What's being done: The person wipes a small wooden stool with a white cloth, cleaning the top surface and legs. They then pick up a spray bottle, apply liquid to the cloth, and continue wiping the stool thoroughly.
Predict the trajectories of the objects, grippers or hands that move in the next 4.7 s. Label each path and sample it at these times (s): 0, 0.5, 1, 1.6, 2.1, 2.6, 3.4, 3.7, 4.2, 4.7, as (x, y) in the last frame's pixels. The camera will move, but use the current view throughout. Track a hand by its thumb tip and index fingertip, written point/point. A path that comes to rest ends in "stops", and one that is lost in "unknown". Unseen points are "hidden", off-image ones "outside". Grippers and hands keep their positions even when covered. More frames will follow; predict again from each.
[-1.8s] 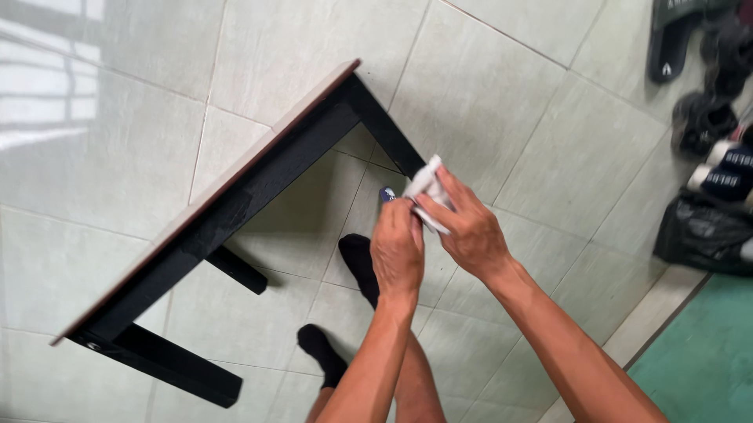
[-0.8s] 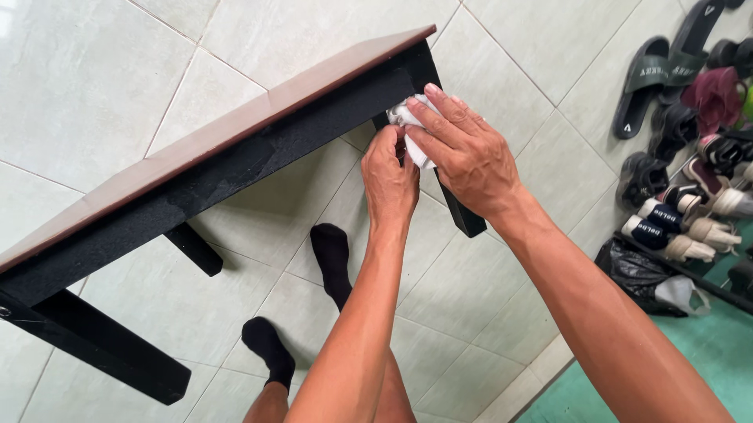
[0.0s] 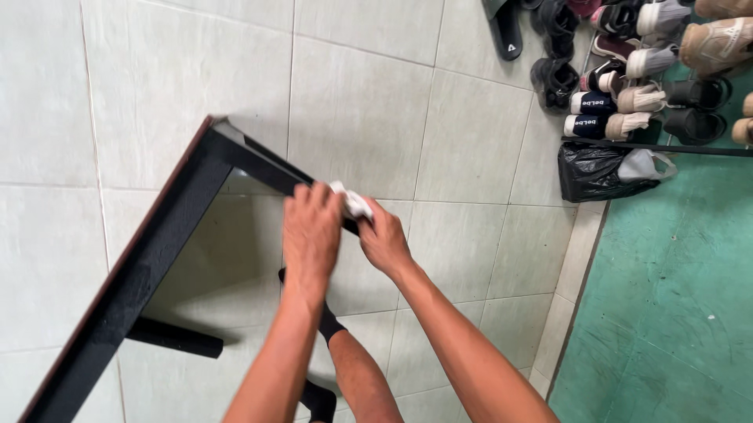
white cloth: (352, 203) (372, 242) (322, 184) (324, 184) (356, 206) (328, 194) (357, 200) (283, 160) (343, 202) (201, 180)
left hand: (337, 206)/(338, 197) (364, 219)/(367, 213) (295, 171)/(301, 168) (299, 177)/(302, 183) (336, 199)/(334, 202) (307, 186)/(305, 189) (337, 195)/(335, 196) (263, 155)/(259, 157) (321, 201)/(321, 202) (165, 215)/(173, 193)
right hand: (361, 216)/(352, 197) (373, 241)/(363, 238) (322, 199)/(317, 194) (337, 199)/(325, 190) (367, 217)/(353, 205) (338, 209)/(326, 194) (367, 214)/(359, 214) (298, 174)/(292, 165) (350, 209)/(344, 209) (210, 212)/(184, 187)

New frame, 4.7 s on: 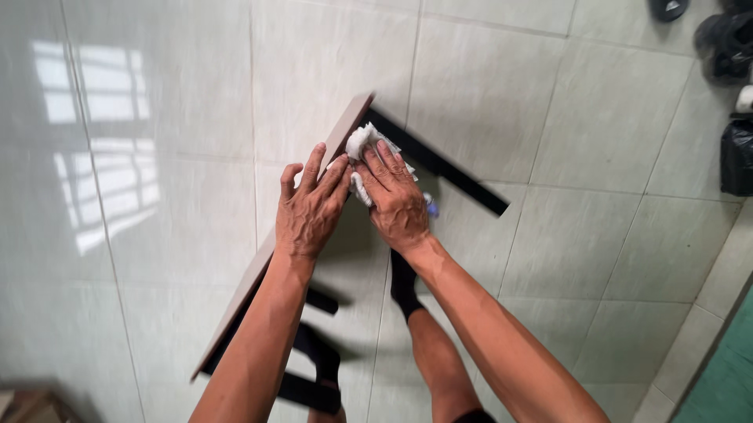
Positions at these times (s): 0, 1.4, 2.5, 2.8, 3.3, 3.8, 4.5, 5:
white cloth: (371, 155) (213, 316) (139, 339) (157, 345) (118, 335) (217, 420) (302, 306) (287, 325)
small purple spray bottle: (478, 206) (478, 206) (478, 206) (478, 206) (478, 206) (478, 206) (337, 236) (303, 279)
left hand: (339, 184)/(347, 166) (232, 337)/(223, 323) (164, 354)/(147, 348) (172, 361)/(155, 353) (126, 357)/(104, 348) outside (300, 310)/(294, 307) (286, 330)/(281, 331)
right hand: (375, 185)/(358, 161) (228, 334)/(210, 334) (166, 341)/(137, 353) (177, 349)/(158, 350) (149, 330)/(126, 334) (232, 420)/(221, 418) (359, 240)/(351, 215) (319, 275)/(311, 261)

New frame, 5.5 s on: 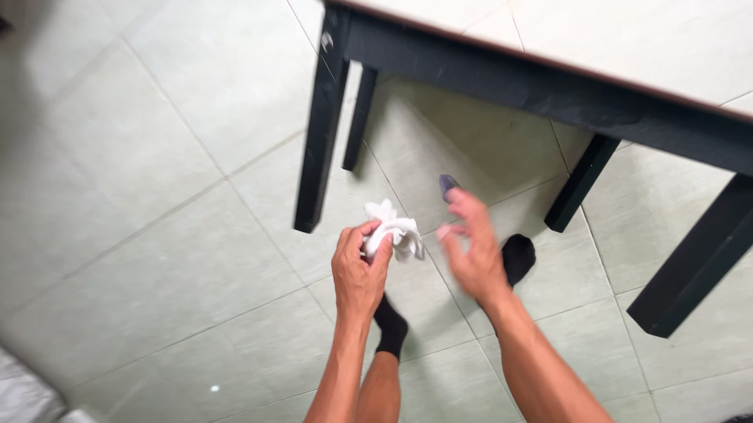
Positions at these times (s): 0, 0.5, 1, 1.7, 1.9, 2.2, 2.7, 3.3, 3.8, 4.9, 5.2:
white cloth: (393, 233) (307, 136) (341, 83) (378, 7) (378, 80) (314, 190) (318, 199) (305, 210) (302, 136) (610, 129) (731, 171)
left hand: (390, 238)/(378, 224) (263, 143)/(279, 121) (316, 100)/(321, 92) (372, 60)/(356, 16) (362, 118)/(350, 76) (300, 204)/(296, 177) (293, 210)/(317, 192) (285, 226)/(306, 212) (289, 161)/(295, 132) (590, 150)/(587, 124) (708, 183)/(707, 160)
right hand: (444, 234)/(453, 196) (372, 142)/(362, 118) (339, 113)/(356, 75) (401, 56)/(395, 25) (384, 121)/(387, 107) (329, 216)/(335, 203) (320, 221)/(319, 213) (306, 231)/(311, 219) (307, 162)/(306, 162) (622, 168)/(624, 158) (723, 196)/(731, 184)

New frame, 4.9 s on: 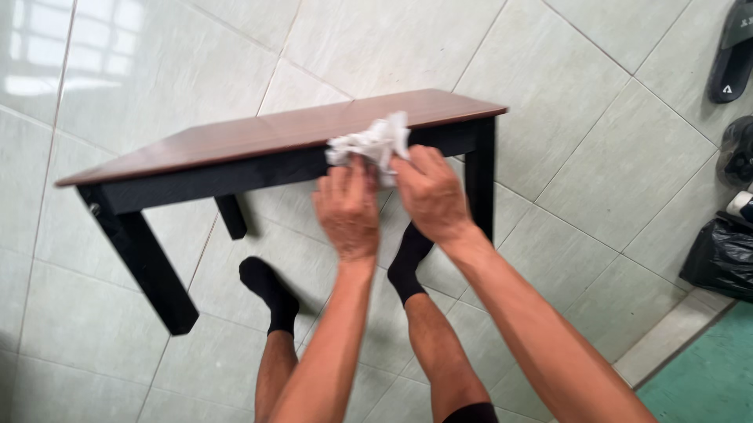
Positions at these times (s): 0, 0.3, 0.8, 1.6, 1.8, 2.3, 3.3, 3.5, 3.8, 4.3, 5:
small wooden stool with black legs: (282, 167) (282, 167) (282, 167) (282, 167) (282, 167) (210, 145) (134, 224) (169, 195) (208, 108) (223, 34) (259, 34)
white cloth: (372, 146) (492, 108) (457, 162) (480, 145) (491, 164) (365, 208) (39, 384) (76, 341) (122, 248) (154, 224) (144, 217)
left hand: (371, 168)/(355, 150) (480, 129)/(468, 112) (453, 188)/(443, 171) (481, 173)/(480, 159) (494, 183)/(487, 156) (357, 234)/(352, 198) (27, 418)/(69, 396) (58, 375)/(91, 353) (111, 275)/(137, 265) (144, 245)/(159, 232) (141, 241)/(136, 224)
right hand: (398, 169)/(394, 163) (502, 128)/(502, 115) (471, 168)/(469, 156) (495, 151)/(477, 156) (507, 148)/(485, 155) (381, 209)/(361, 203) (310, 238)/(336, 227) (348, 229)/(375, 215) (406, 170)/(433, 165) (428, 144)/(457, 140) (441, 151)/(499, 114)

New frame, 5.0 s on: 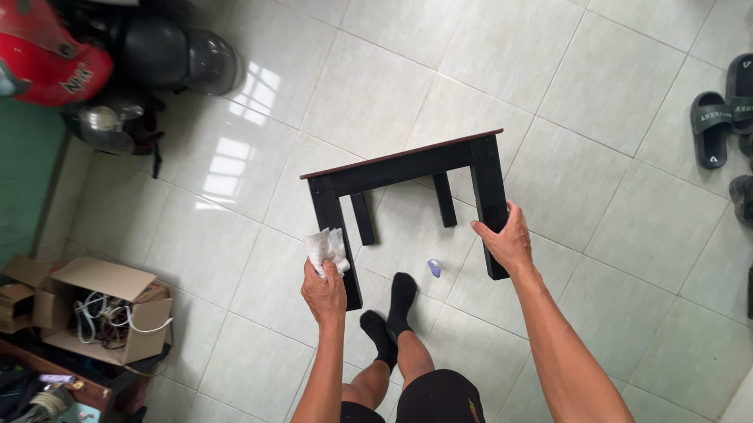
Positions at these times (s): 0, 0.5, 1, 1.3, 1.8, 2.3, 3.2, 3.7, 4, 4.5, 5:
small wooden stool with black legs: (406, 176) (412, 155) stops
white cloth: (327, 251) (402, 266) (411, 267) (399, 317) (416, 303) (444, 302) (447, 288) (439, 268) (435, 279) (453, 284) (421, 224)
small purple spray bottle: (434, 268) (434, 268) (434, 268) (434, 268) (434, 268) (434, 268) (434, 268) (460, 281) (465, 289) (491, 287) (542, 250)
left hand: (327, 261)/(320, 256) (410, 285)/(379, 243) (375, 287)/(378, 247) (385, 315)/(398, 278) (401, 283)/(409, 273) (416, 285)/(429, 252) (438, 289)/(428, 271) (433, 276)/(430, 269) (431, 283)/(423, 275) (436, 269)/(437, 270) (413, 210)/(408, 217)
right hand: (474, 224)/(506, 206) (418, 271)/(416, 250) (431, 285)/(470, 246) (400, 349)/(422, 315) (426, 319)/(446, 309) (464, 345)/(488, 312) (477, 309)/(486, 299) (458, 285)/(462, 276) (469, 299)/(473, 285) (503, 301)/(507, 270) (534, 236)/(573, 193)

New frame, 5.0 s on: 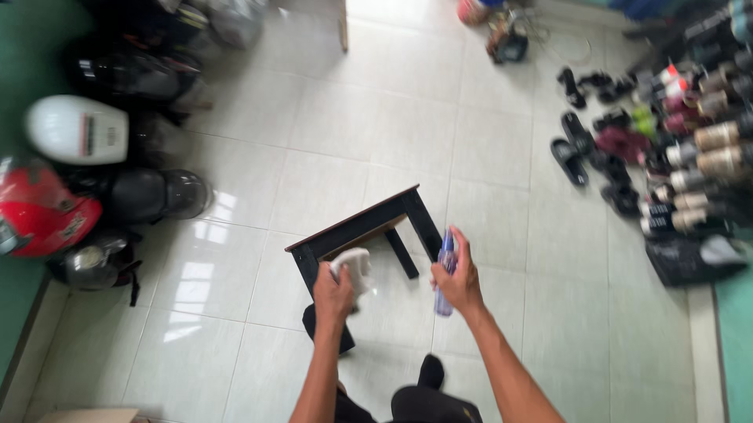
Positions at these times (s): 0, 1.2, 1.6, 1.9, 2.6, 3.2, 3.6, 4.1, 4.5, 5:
white cloth: (353, 275) (184, 349) (208, 364) (217, 354) (327, 268) (352, 254) (307, 267) (264, 286) (224, 219) (214, 228)
small purple spray bottle: (446, 273) (297, 290) (295, 345) (322, 330) (418, 254) (451, 285) (432, 273) (355, 265) (310, 229) hidden
left hand: (344, 265)/(342, 272) (166, 344)/(167, 356) (192, 365)/(194, 360) (205, 354)/(204, 347) (319, 268)/(316, 261) (346, 249)/(342, 246) (299, 264)/(297, 261) (250, 285)/(251, 280) (216, 222)/(213, 214) (200, 226)/(201, 226)
right hand: (436, 262)/(452, 225) (282, 285)/(285, 250) (287, 344)/(284, 312) (312, 324)/(312, 294) (411, 249)/(416, 223) (443, 284)/(452, 259) (421, 261)/(434, 248) (349, 258)/(359, 247) (299, 226)/(306, 216) (272, 232)/(276, 230)

